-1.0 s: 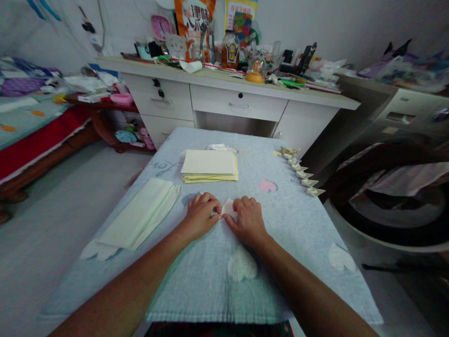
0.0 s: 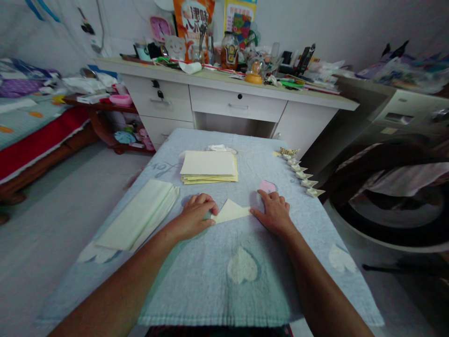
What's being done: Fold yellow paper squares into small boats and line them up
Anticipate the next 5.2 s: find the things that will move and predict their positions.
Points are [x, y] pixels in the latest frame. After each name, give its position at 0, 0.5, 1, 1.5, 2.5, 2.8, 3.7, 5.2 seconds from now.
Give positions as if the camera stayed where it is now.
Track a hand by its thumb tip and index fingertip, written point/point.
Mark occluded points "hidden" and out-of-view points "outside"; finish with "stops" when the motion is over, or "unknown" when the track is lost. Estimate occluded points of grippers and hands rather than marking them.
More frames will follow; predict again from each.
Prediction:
folded pale yellow paper: [230, 212] [228, 212] [226, 213] [235, 200] [238, 207] [232, 208] [229, 214] [234, 224]
left hand: [211, 222]/[216, 216] [210, 222]/[216, 216] [203, 212]/[215, 213] [211, 201]/[212, 199] [230, 221]/[235, 199] [225, 214]/[227, 194] [228, 208]/[231, 200] [231, 207]/[232, 211]
right hand: [252, 209]/[259, 191] [240, 214]/[237, 213] [235, 220]/[231, 214] [245, 205]/[239, 206] [236, 212]/[237, 205] [236, 214]/[235, 210] [241, 216]/[233, 202] [229, 219]/[229, 213]

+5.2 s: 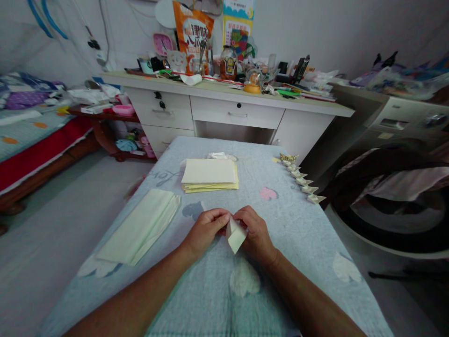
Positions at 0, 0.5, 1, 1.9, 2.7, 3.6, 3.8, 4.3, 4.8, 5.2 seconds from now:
folded pale yellow paper: [236, 234] [237, 238] [237, 237] [230, 231] [228, 230] [225, 224] [227, 223] [228, 215] [230, 222] [232, 226]
left hand: [233, 216]/[234, 220] [232, 217]/[231, 223] [231, 216]/[230, 224] [211, 203]/[224, 215] [227, 215]/[225, 208] [224, 218]/[222, 209] [225, 212]/[226, 217] [225, 224]/[229, 211] [222, 224]/[231, 222] [223, 226]/[233, 228]
right hand: [231, 229]/[231, 222] [234, 228]/[231, 223] [236, 229]/[233, 226] [234, 222]/[235, 228] [235, 219]/[239, 230] [236, 228]/[229, 219] [237, 222]/[231, 221] [237, 220]/[232, 221] [244, 217]/[235, 223] [240, 219]/[232, 218]

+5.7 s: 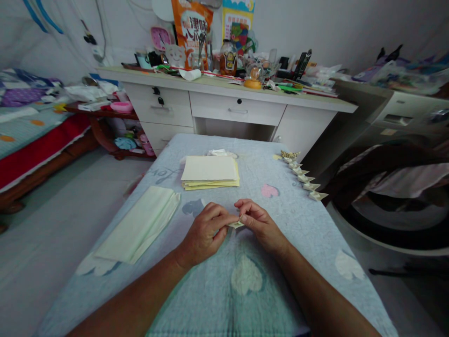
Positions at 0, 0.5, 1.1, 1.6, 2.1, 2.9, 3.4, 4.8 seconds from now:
left hand: [224, 225]/[241, 221] [229, 229]/[240, 228] [230, 229]/[240, 231] [231, 231]/[240, 235] [231, 232]/[241, 236] [232, 231]/[237, 237] [231, 227]/[237, 233] [231, 217]/[235, 218]
right hand: [243, 218]/[243, 219] [243, 219]/[242, 221] [243, 222]/[242, 222] [242, 224]/[241, 224] [243, 224]/[241, 224] [249, 227]/[247, 227] [242, 225]/[241, 213] [240, 219]/[241, 213]

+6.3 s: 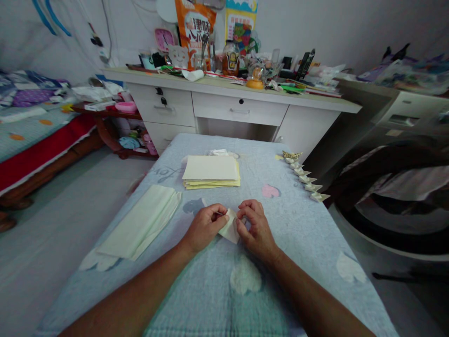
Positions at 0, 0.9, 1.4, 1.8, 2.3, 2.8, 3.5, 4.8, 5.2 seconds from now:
right hand: [239, 223]/[237, 222] [238, 219]/[237, 216] [237, 220]/[235, 220] [235, 220]/[235, 221] [238, 218]/[238, 222] [236, 220]/[236, 222] [244, 215]/[244, 216] [241, 217]/[243, 221] [243, 214]/[244, 217]

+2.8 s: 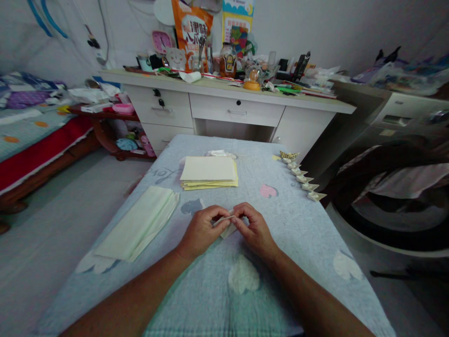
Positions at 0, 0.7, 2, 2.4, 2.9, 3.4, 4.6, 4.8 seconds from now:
left hand: [229, 220]/[231, 220] [222, 224]/[228, 221] [223, 224]/[223, 225] [222, 223]/[225, 221] [224, 222]/[228, 217] [225, 226]/[222, 228] [225, 219]/[223, 219] [225, 219]/[224, 218]
right hand: [234, 219]/[234, 222] [241, 214]/[241, 215] [238, 217]/[240, 220] [241, 213]/[242, 216] [242, 210]/[244, 213] [241, 213]/[242, 216] [239, 214]/[242, 206] [239, 212]/[238, 216]

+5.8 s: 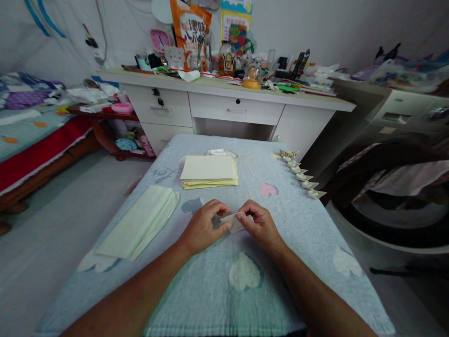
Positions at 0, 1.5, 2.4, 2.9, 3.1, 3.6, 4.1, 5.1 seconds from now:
left hand: [228, 223]/[230, 218] [228, 226]/[227, 230] [225, 228]/[226, 229] [229, 225]/[231, 221] [232, 228]/[232, 222] [230, 230]/[233, 218] [230, 229]/[237, 219] [229, 229]/[234, 213]
right hand: [238, 215]/[240, 219] [235, 236]/[232, 231] [231, 228]/[224, 214] [240, 216]/[235, 200] [239, 219]/[232, 205] [242, 221]/[234, 212] [246, 222]/[237, 219] [247, 222]/[243, 222]

